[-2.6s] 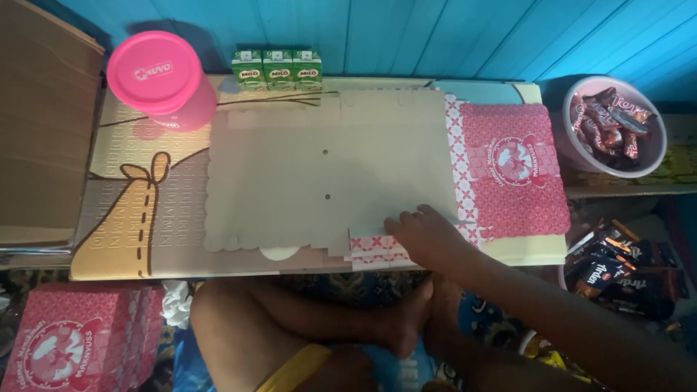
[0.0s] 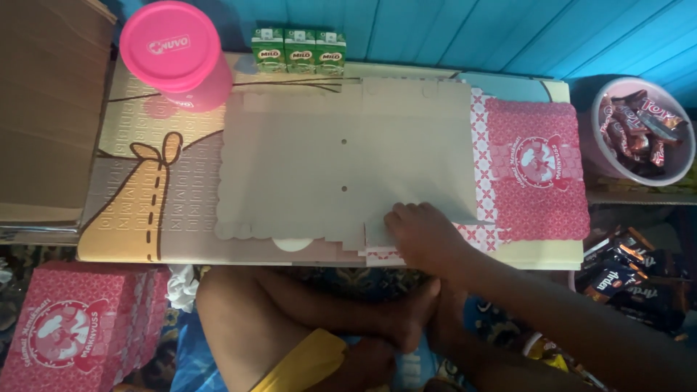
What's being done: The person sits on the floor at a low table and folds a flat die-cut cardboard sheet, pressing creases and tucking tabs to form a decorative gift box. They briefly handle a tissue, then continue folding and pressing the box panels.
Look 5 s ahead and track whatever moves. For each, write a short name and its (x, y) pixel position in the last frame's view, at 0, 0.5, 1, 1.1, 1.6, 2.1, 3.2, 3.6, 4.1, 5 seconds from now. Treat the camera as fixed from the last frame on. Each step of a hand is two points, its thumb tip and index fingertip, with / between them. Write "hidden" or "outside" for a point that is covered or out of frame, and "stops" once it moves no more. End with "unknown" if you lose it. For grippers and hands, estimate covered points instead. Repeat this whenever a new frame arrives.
right hand: (400, 239)/(396, 227) (407, 252)/(399, 228) (428, 250)/(421, 231) (428, 251)/(419, 231) (432, 243)/(419, 229) (429, 235)/(419, 225) (421, 246)/(421, 231) (424, 248)/(420, 233) (421, 248)/(420, 230) (419, 241)/(415, 233)

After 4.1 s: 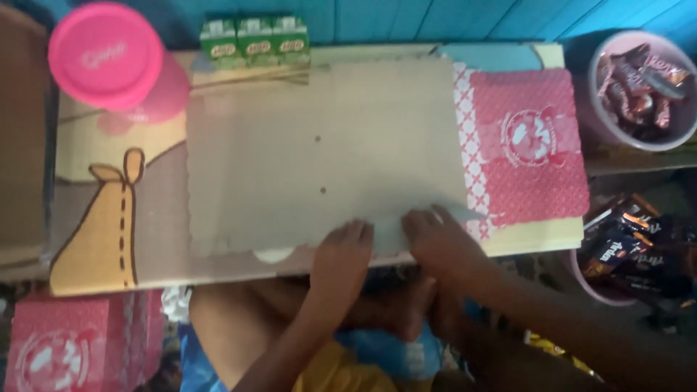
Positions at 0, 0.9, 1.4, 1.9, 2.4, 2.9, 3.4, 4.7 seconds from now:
die-cut cardboard box sheet: (326, 163) (324, 166) (319, 165) (326, 164) (335, 173) (413, 196) (442, 205) (434, 197)
left hand: (360, 236)/(365, 231) (357, 240)/(363, 228) (352, 250)/(358, 218) (369, 256)/(340, 204) (372, 263)/(351, 213) (457, 309)/(451, 266) (512, 180)/(500, 141) (513, 140)/(489, 102)
right hand: (414, 243)/(411, 225) (411, 236)/(407, 228) (411, 246)/(395, 220) (386, 246)/(377, 227) (397, 242)/(388, 230) (508, 211)/(496, 195) (544, 194)/(565, 155) (509, 197)/(529, 167)

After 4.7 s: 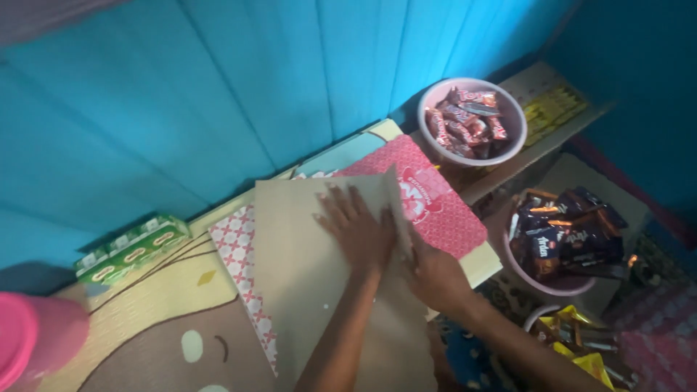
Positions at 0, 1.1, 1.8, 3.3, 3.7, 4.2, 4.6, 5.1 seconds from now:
left hand: (386, 208)/(351, 188) (383, 213)/(348, 188) (387, 225)/(358, 201) (386, 248)/(370, 222) (388, 250)/(371, 222) (390, 263)/(374, 232) (391, 264)/(376, 234) (396, 270)/(379, 240)
right hand: (406, 263)/(410, 226) (410, 268)/(408, 224) (405, 278)/(406, 236) (404, 282)/(401, 250) (403, 279)/(403, 259) (407, 277)/(409, 259) (402, 279)/(414, 271) (401, 276)/(414, 271)

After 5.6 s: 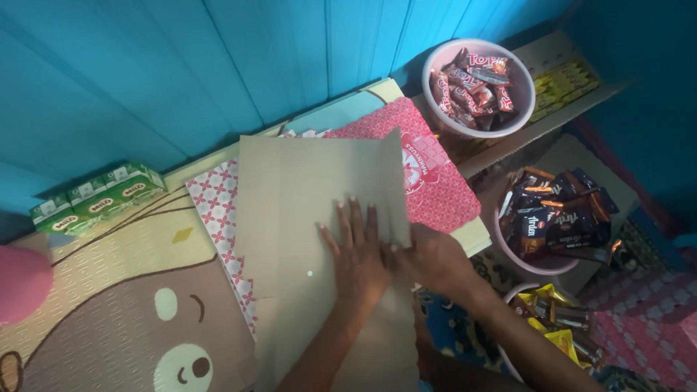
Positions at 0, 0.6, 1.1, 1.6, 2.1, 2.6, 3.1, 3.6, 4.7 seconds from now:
die-cut cardboard box sheet: (334, 267) (336, 269) (312, 269) (283, 275) (285, 280) (292, 276) stops
left hand: (388, 244)/(372, 208) (391, 249)/(372, 210) (370, 267)/(370, 225) (318, 265)/(336, 241) (354, 217)/(346, 204) (353, 214)/(349, 203) (357, 213)/(350, 204) (360, 221)/(349, 202) (360, 228)/(349, 203)
right hand: (397, 250)/(407, 244) (404, 257)/(408, 243) (395, 258)/(389, 232) (368, 262)/(358, 241) (369, 247)/(367, 232) (376, 212)/(388, 205) (376, 213)/(385, 193) (374, 221)/(384, 192) (372, 230)/(384, 199)

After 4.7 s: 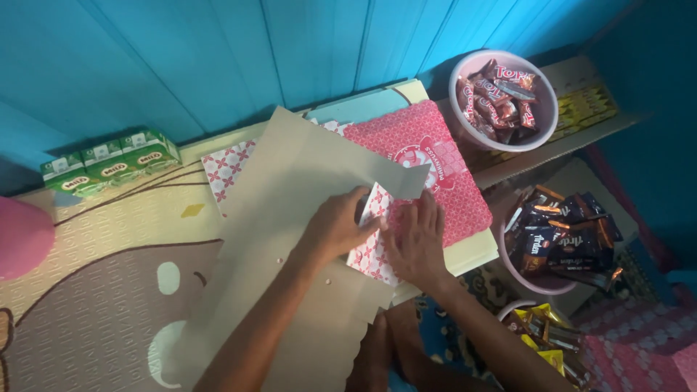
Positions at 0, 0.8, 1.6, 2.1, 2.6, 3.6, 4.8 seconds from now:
left hand: (378, 222)/(367, 196) (371, 235)/(356, 240) (371, 247)/(357, 241) (367, 249)/(361, 230) stops
right hand: (387, 226)/(402, 197) (387, 229)/(399, 208) (383, 238)/(399, 205) (375, 251)/(400, 206) (369, 258)/(393, 211) (368, 267)/(386, 221) (383, 230)/(385, 226)

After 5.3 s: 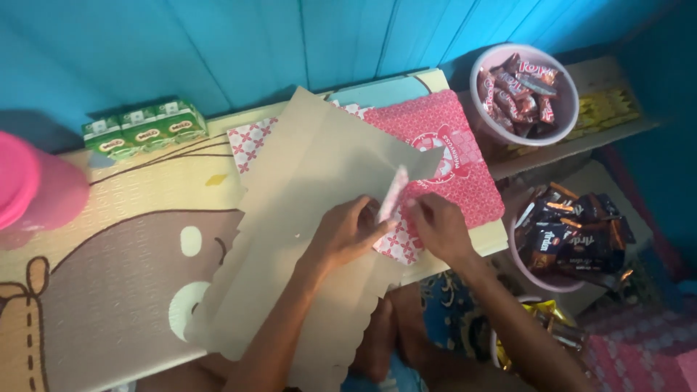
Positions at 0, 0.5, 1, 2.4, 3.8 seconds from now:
die-cut cardboard box sheet: (323, 241) (326, 239) (263, 256) (248, 257) (250, 260)
left hand: (389, 228)/(376, 210) (387, 334)/(385, 303) (247, 361)/(251, 330) (290, 323)/(282, 305) (293, 311)/(283, 301)
right hand: (412, 202)/(415, 212) (436, 225)/(414, 202) (390, 290)/(369, 277) (353, 299)/(348, 281) (342, 289)/(338, 270)

